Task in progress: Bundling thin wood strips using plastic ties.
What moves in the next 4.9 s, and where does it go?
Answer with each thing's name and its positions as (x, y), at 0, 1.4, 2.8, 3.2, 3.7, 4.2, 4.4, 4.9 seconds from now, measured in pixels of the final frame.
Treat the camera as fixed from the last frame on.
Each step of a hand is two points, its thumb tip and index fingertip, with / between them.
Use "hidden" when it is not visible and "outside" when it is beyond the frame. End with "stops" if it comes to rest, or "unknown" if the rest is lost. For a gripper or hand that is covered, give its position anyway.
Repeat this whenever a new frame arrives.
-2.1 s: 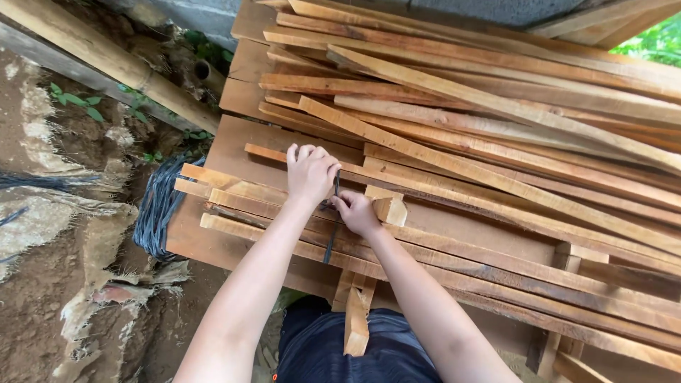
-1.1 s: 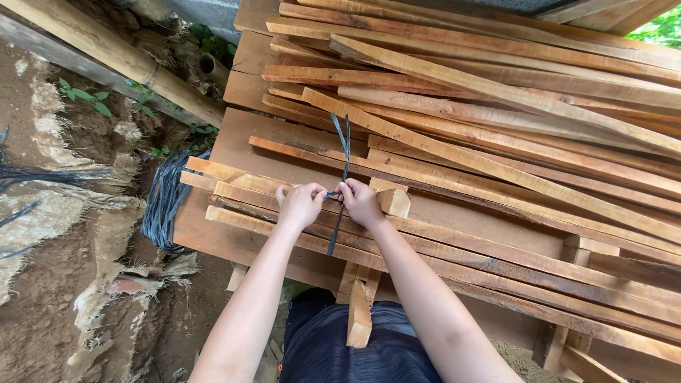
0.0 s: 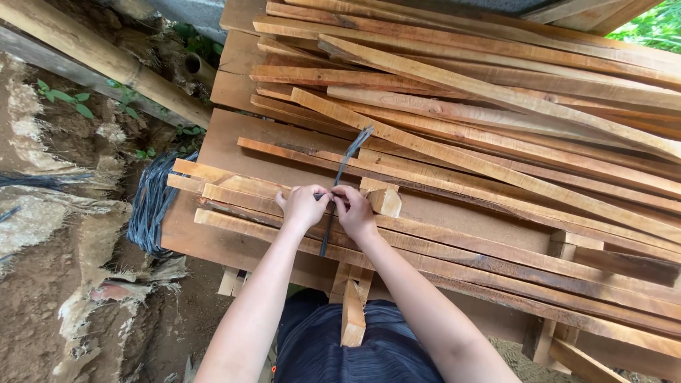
black plastic tie: (335, 187) (334, 199) stops
left hand: (329, 195)/(326, 196) (321, 186)/(320, 186) (320, 187)/(317, 187) (319, 188)/(316, 187) (318, 188)/(315, 188) (318, 186)/(315, 186) (318, 186)/(314, 186) (319, 180)/(315, 183)
right hand: (334, 198)/(336, 193) (347, 217)/(350, 215) (347, 208)/(349, 209) (345, 207)/(342, 206) (335, 209)/(344, 205) (339, 211)/(344, 212) (339, 213)/(345, 217) (337, 215)/(343, 220)

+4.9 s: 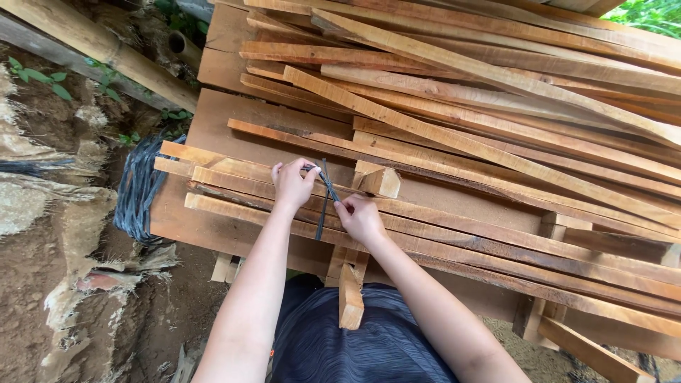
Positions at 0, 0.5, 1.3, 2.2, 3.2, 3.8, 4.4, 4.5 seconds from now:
black plastic tie: (328, 189) (323, 181) (323, 169) (321, 187) (328, 169) (331, 170) (327, 190) (322, 183)
left hand: (317, 168)/(314, 171) (324, 174)/(320, 174) (329, 185)/(325, 185) (328, 191)/(324, 188) (331, 183)/(328, 182) (331, 185)/(328, 185) (319, 189)/(293, 176) (301, 202)/(257, 201)
right hand: (336, 203)/(342, 209) (325, 193)/(332, 178) (328, 162)/(325, 170) (322, 177)/(327, 180) (332, 165)/(327, 172) (336, 163)/(331, 173) (328, 162)/(333, 161) (321, 175)/(335, 160)

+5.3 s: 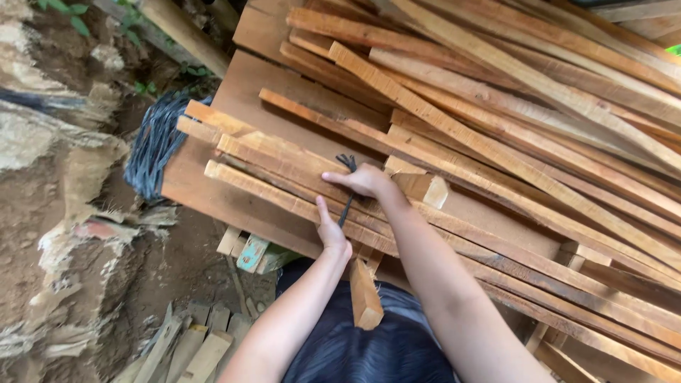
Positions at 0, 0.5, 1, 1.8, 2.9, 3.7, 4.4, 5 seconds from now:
black plastic tie: hidden hidden hidden (203, 151) (240, 170) (442, 259) (443, 272) (506, 289)
left hand: (318, 199)/(331, 203) (324, 202)/(313, 203) (276, 214)/(274, 210) (168, 169)/(163, 164) (178, 169)/(169, 156) (358, 245)/(356, 213) (354, 246)/(355, 214) (480, 316)/(495, 260)
right hand: (326, 182)/(355, 183) (332, 187)/(352, 149) (303, 166)/(309, 143) (191, 161)/(201, 168) (232, 178)/(247, 173) (443, 269)/(446, 263) (445, 285)/(460, 267) (508, 305)/(516, 289)

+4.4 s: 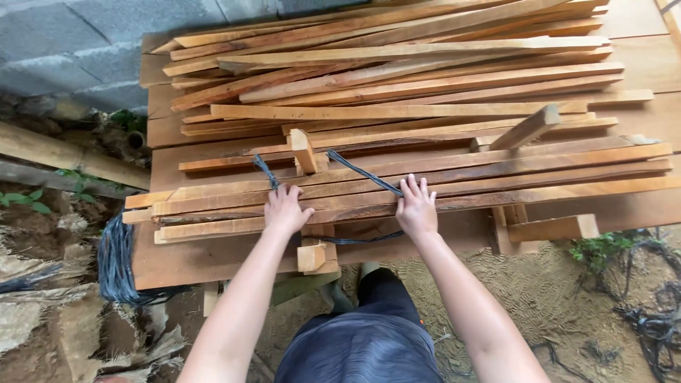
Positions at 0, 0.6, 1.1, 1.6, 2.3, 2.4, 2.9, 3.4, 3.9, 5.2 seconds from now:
black plastic tie: (394, 191) (446, 174) (476, 177) (484, 202) (488, 197) (491, 195) (496, 189) (492, 192) (489, 193) (498, 184)
bundle of thin wood strips: (402, 194) (402, 194) (402, 194) (402, 194) (407, 191) (408, 191) (414, 192) (416, 190) (414, 188) (421, 183)
left hand: (312, 211)/(299, 188) (439, 205)/(423, 158) (441, 212)/(448, 163) (441, 207)/(445, 157) (475, 162)/(447, 152) (475, 159)/(448, 155) (475, 161)/(435, 167) (481, 156)/(441, 165) (467, 202)/(465, 146) (464, 203)/(466, 149)
right hand: (400, 200)/(403, 180) (456, 184)/(454, 170) (486, 187)/(481, 171) (479, 202)/(470, 225) (475, 193)/(466, 205) (476, 191)/(465, 199) (481, 186)/(467, 197) (477, 188)/(464, 196) (475, 186)/(460, 194) (486, 175)/(468, 193)

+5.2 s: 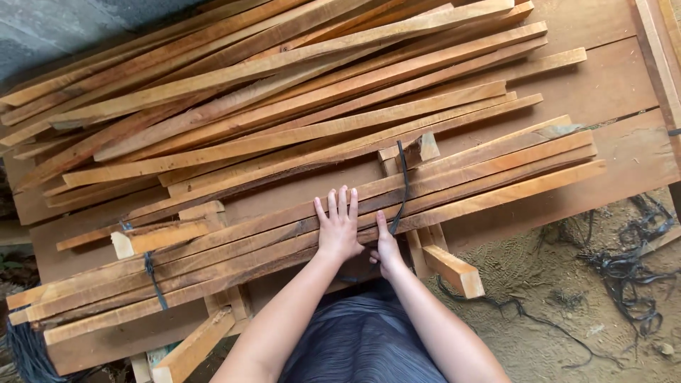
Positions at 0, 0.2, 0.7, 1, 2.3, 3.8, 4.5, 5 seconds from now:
black plastic tie: (397, 219) (389, 227) (391, 270) (399, 298) (351, 175) (355, 188) (360, 194) (356, 199)
left hand: (361, 249)/(351, 190) (362, 249)/(352, 191) (360, 249)/(352, 192) (360, 251)/(352, 191) (363, 255)/(352, 193) (359, 189)/(357, 191) (360, 195)/(361, 189) (358, 198)/(357, 190)
right hand: (381, 214)/(368, 232) (378, 225)/(378, 245) (395, 278)/(393, 279) (411, 306)/(409, 307) (370, 241)/(372, 230) (372, 241)/(369, 248) (375, 212)/(367, 234) (373, 214)/(363, 232)

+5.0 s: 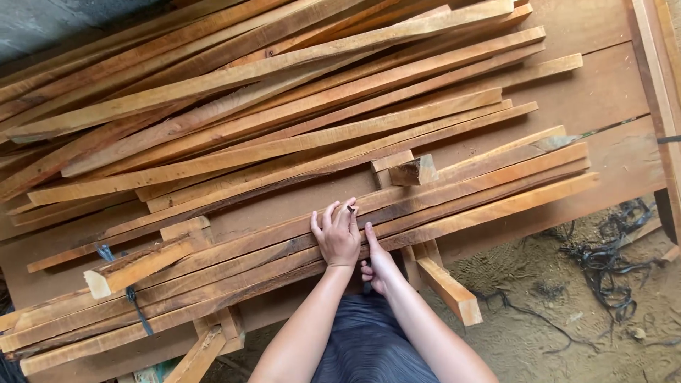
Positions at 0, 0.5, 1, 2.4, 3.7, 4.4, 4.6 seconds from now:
black plastic tie: (352, 210) (348, 208) (359, 219) (361, 197) (346, 189) stops
left hand: (355, 210)/(353, 202) (352, 211)/(353, 203) (349, 212)/(347, 206) (336, 181)/(344, 185) (350, 191)/(352, 199) (353, 200)/(354, 200) (353, 199)/(352, 203)
right hand: (370, 225)/(359, 242) (368, 274)/(378, 282) (358, 195)/(349, 198) (362, 222)/(365, 219) (357, 201)/(352, 202) (359, 201)/(367, 197) (359, 213)/(358, 198)

